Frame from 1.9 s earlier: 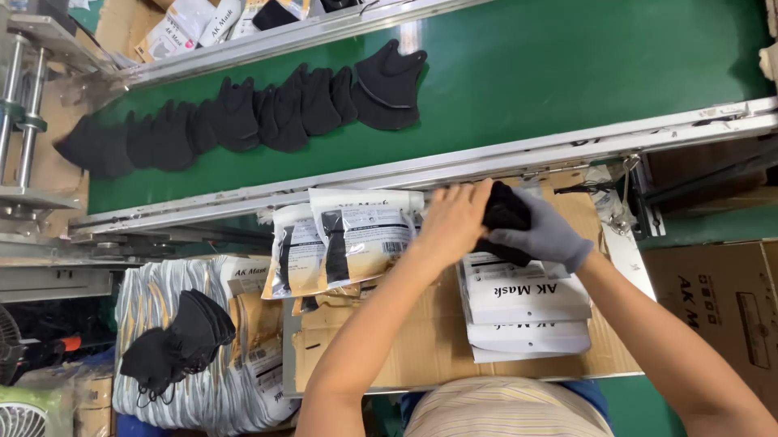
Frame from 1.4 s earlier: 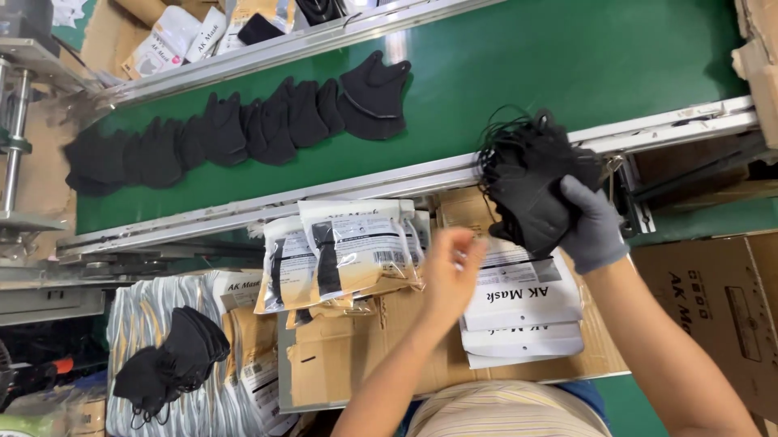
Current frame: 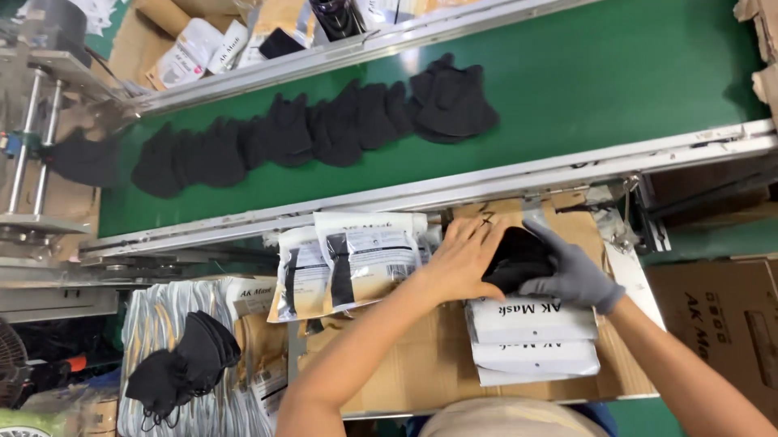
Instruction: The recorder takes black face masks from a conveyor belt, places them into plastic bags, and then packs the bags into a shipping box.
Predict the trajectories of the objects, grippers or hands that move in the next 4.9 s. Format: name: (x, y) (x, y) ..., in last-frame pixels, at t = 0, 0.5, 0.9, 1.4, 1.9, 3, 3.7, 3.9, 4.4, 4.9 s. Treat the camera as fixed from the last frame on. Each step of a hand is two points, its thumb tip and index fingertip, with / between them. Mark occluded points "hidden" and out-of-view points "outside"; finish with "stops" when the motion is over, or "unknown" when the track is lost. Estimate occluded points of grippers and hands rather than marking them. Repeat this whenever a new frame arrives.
stack of black face masks: (518, 257) (544, 228) (533, 249) (564, 294) (570, 270) hidden hidden hidden hidden hidden
stack of black face masks: (371, 118) (371, 118) (371, 118) (371, 118) (371, 118) (371, 118) (472, 90) (485, 85) (426, 99) (454, 142)
AK Mask plastic bag: (529, 277) (529, 277) (524, 275) (494, 240) (517, 277) (354, 281) (324, 274) stops
left hand: (505, 308)/(509, 225) (496, 274)/(498, 240) (522, 310)/(540, 289) (517, 260)/(524, 247) (556, 328)/(553, 292) (285, 266)/(279, 248) (364, 167)/(337, 116) (354, 146)/(352, 119) (431, 149)/(419, 108) (419, 140)/(418, 98)
right hand: (524, 291)/(526, 224) (546, 261)/(542, 213) (546, 267)/(530, 233) (562, 300)/(553, 279) (557, 317)/(552, 294) (440, 296)/(442, 288) (601, 75)/(649, 70) (584, 87)/(609, 61) (473, 109)/(515, 72) (505, 143)/(528, 118)

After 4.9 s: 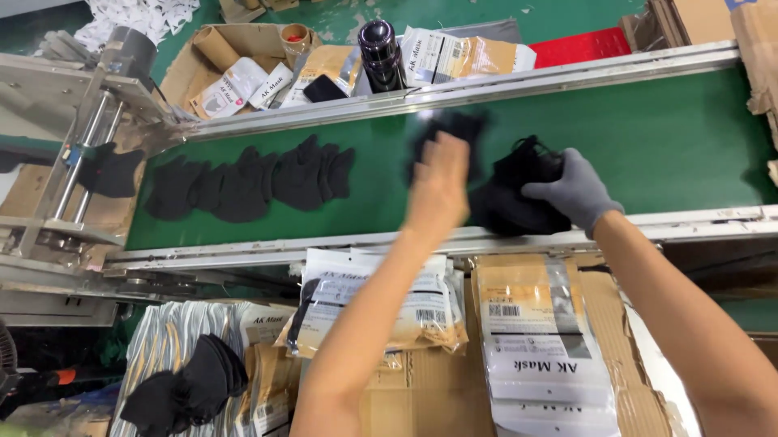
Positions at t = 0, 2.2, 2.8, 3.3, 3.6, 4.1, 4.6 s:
stack of black face masks: (504, 188) (476, 327) (596, 366) (602, 373) (602, 328) (479, 390) hidden
AK Mask plastic bag: (535, 325) (489, 322) (517, 291) (517, 331) (550, 324) (524, 420) (481, 338)
left hand: (452, 181)/(456, 142) (523, 328)/(520, 311) (545, 304)/(544, 297) (571, 353)/(574, 316) (583, 373)/(581, 333) (575, 413)/(579, 411) (481, 309)/(483, 289)
right hand: (532, 191)/(555, 170) (514, 312)/(498, 279) (594, 361)/(586, 348) (580, 361)/(570, 348) (570, 360)/(564, 353) (540, 416)/(531, 401) (531, 356)/(521, 348)

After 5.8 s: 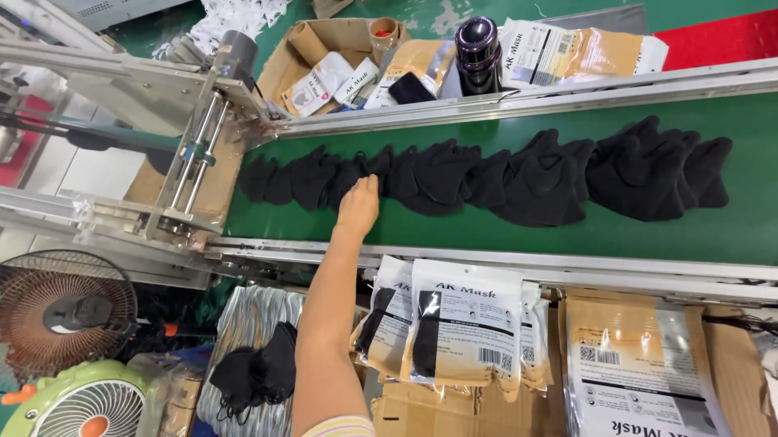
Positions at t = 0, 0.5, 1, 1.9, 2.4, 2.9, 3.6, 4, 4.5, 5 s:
stack of black face masks: (529, 180) (541, 183) (541, 181) (553, 189) (531, 175) (491, 216) (569, 332) (567, 340) (560, 345) (616, 320)
left hand: (370, 195)/(370, 178) (394, 191)/(398, 165) (441, 191)/(440, 171) (490, 202)/(488, 183) (500, 182)/(502, 162) (466, 315)/(472, 283) (560, 380)/(572, 277) (532, 355)/(556, 284) (544, 378)/(563, 292) (564, 383)/(574, 303)

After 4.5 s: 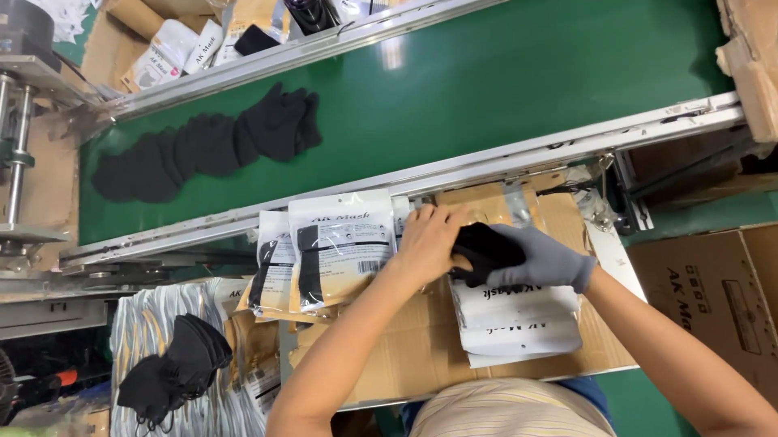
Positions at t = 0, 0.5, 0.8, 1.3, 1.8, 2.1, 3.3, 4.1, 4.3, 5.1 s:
stack of black face masks: (486, 251) (524, 216) (517, 242) (550, 278) (561, 254) (567, 249) hidden hidden hidden hidden
stack of black face masks: (213, 146) (213, 146) (213, 146) (213, 146) (213, 146) (213, 146) (213, 146) (213, 146) (213, 146) (369, 99)
AK Mask plastic bag: (508, 255) (508, 255) (508, 266) (483, 233) (500, 256) (521, 264) (271, 264) (282, 286) (301, 277) (301, 277)
left hand: (477, 278)/(474, 199) (492, 275)/(484, 205) (501, 301)/(503, 283) (506, 256)/(502, 253) (540, 291)/(539, 259) (575, 315)/(568, 277) (227, 210)/(226, 216) (346, 260)/(328, 225) (314, 240)/(289, 210) (270, 154)/(265, 135)
right hand: (490, 279)/(481, 229) (533, 244)/(521, 193) (518, 272)/(501, 232) (564, 287)/(551, 272) (546, 297)/(540, 278) (555, 308)/(552, 297) (382, 296)/(363, 262) (429, 257)/(410, 213) unknown

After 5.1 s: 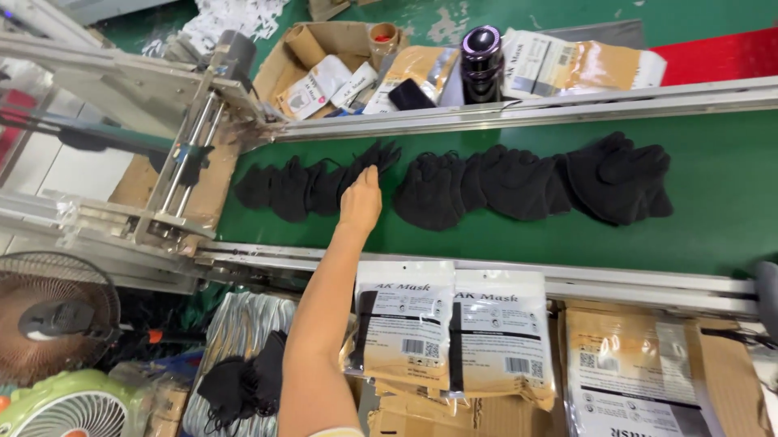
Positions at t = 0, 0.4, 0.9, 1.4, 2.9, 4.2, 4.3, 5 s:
stack of black face masks: (517, 182) (520, 184) (537, 186) (755, 228) (702, 387) outside outside hidden
AK Mask plastic bag: (632, 376) (632, 376) (632, 376) (632, 376) (632, 376) (591, 335) (560, 348) outside
left hand: (377, 189)/(378, 172) (445, 209)/(437, 175) (516, 226)/(503, 179) (537, 210)/(539, 169) (582, 383)/(594, 287) (612, 390)/(623, 360) (603, 387)/(620, 361) outside

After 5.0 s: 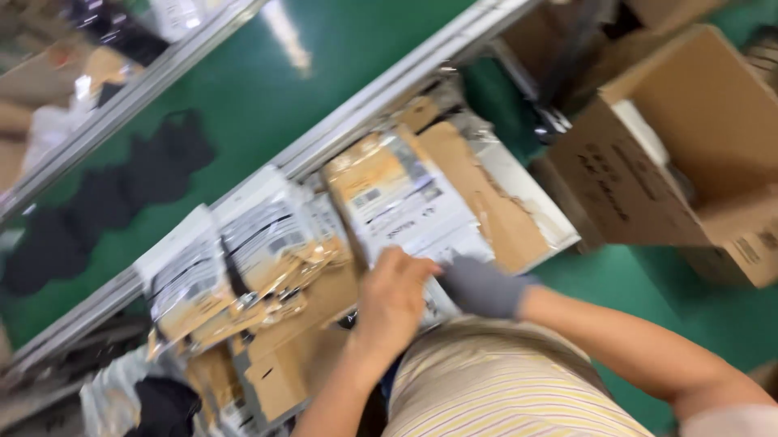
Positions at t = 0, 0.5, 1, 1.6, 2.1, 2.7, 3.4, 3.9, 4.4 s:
AK Mask plastic bag: (188, 277) (188, 277) (188, 277) (209, 283) hidden hidden hidden hidden hidden
AK Mask plastic bag: (425, 303) (392, 297) (326, 206) (260, 252) (263, 225) outside outside (769, 157) (704, 157)
pile of filled mask bags: (243, 265) (243, 265) (243, 265) (260, 279) (244, 238) outside (743, 168) (710, 168) (664, 172)
left hand: (434, 280)/(437, 277) (371, 248)/(367, 253) (158, 279)/(96, 283) (224, 292)/(237, 295) unknown
right hand: (436, 305)/(434, 292) (475, 283)/(468, 268) (362, 192)/(359, 183) (274, 238)/(323, 212) (264, 225)/(304, 189) outside outside (703, 183)/(724, 154) (697, 152)/(715, 136)

